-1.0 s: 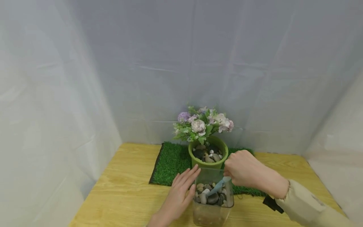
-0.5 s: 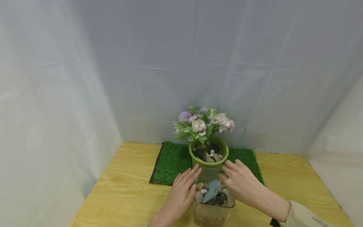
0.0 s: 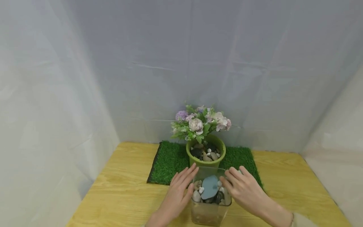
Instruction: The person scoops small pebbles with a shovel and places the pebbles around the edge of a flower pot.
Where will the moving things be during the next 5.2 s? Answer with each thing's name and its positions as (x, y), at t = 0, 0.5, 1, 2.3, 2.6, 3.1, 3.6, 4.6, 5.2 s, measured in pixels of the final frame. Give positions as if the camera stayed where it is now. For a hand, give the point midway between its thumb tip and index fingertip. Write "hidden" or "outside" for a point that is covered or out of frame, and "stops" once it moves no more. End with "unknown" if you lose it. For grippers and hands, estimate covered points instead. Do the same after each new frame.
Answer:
light blue shovel with white handle: (214, 185) (213, 185) (214, 185) (212, 182) (213, 181) (219, 179) (229, 173) (234, 141) (231, 139)
scoopful of white and brown pebbles: hidden hidden hidden (200, 192) (199, 190) (201, 184) (213, 175) (224, 145) hidden
right hand: (217, 178) (215, 177) (216, 175) (216, 173) (219, 172) (227, 174) (237, 169) (236, 138) (236, 138)

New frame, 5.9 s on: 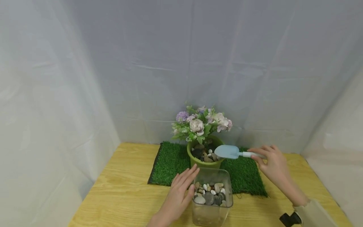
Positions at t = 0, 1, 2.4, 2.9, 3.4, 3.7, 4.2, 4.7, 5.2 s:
light blue shovel with white handle: (236, 153) (217, 184) (215, 184) (215, 184) (215, 185) (211, 187) (211, 187) (216, 185) (227, 180)
small tan pebble: hidden hidden hidden hidden hidden hidden hidden (197, 186) (208, 179)
right hand: (243, 152) (220, 177) (216, 179) (217, 181) (218, 177) (215, 184) (216, 181) (225, 179) (239, 176)

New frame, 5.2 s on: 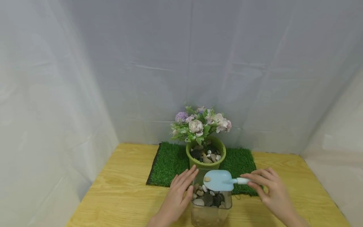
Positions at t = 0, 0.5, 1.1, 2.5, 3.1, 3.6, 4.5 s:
light blue shovel with white handle: (226, 181) (226, 160) (207, 147) (222, 183) (216, 186) (216, 187) (215, 183)
small tan pebble: (207, 180) (208, 156) hidden hidden hidden hidden hidden
right hand: (238, 177) (235, 160) (211, 144) (227, 171) (216, 169) (218, 180) (223, 178)

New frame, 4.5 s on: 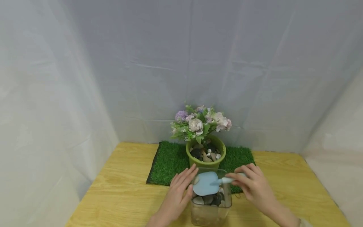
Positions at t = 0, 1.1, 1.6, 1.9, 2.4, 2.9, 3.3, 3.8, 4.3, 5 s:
light blue shovel with white handle: (214, 182) (240, 150) (236, 144) (239, 147) (242, 166) (221, 180) (212, 188) (211, 186) stops
oval beige pebble: (196, 180) (223, 146) (215, 150) stops
right hand: (222, 177) (247, 149) (240, 141) (246, 147) (250, 164) (224, 170) (214, 175) (212, 174) (214, 178) (215, 178)

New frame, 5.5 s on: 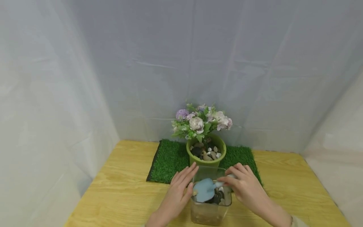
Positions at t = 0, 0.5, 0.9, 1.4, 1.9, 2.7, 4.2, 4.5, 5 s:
light blue shovel with white handle: (210, 187) (215, 186) (224, 184) (226, 183) (234, 165) (222, 138) (224, 173) (218, 182) (213, 183)
scoopful of tan and gray pebbles: (195, 193) (197, 191) (205, 187) (205, 183) (213, 161) hidden hidden hidden hidden
right hand: (215, 180) (224, 178) (233, 179) (237, 180) (245, 165) (227, 137) (232, 168) (222, 174) (216, 177)

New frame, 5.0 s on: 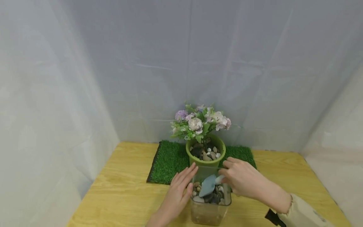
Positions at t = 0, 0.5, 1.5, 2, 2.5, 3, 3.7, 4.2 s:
light blue shovel with white handle: (213, 183) (215, 182) (213, 182) (210, 184) (209, 183) (214, 186) (225, 183) (224, 162)
small tan pebble: hidden hidden hidden hidden hidden (194, 188) (204, 183) (204, 157)
right hand: (216, 177) (217, 174) (217, 174) (214, 176) (214, 174) (222, 176) (234, 177) (234, 160)

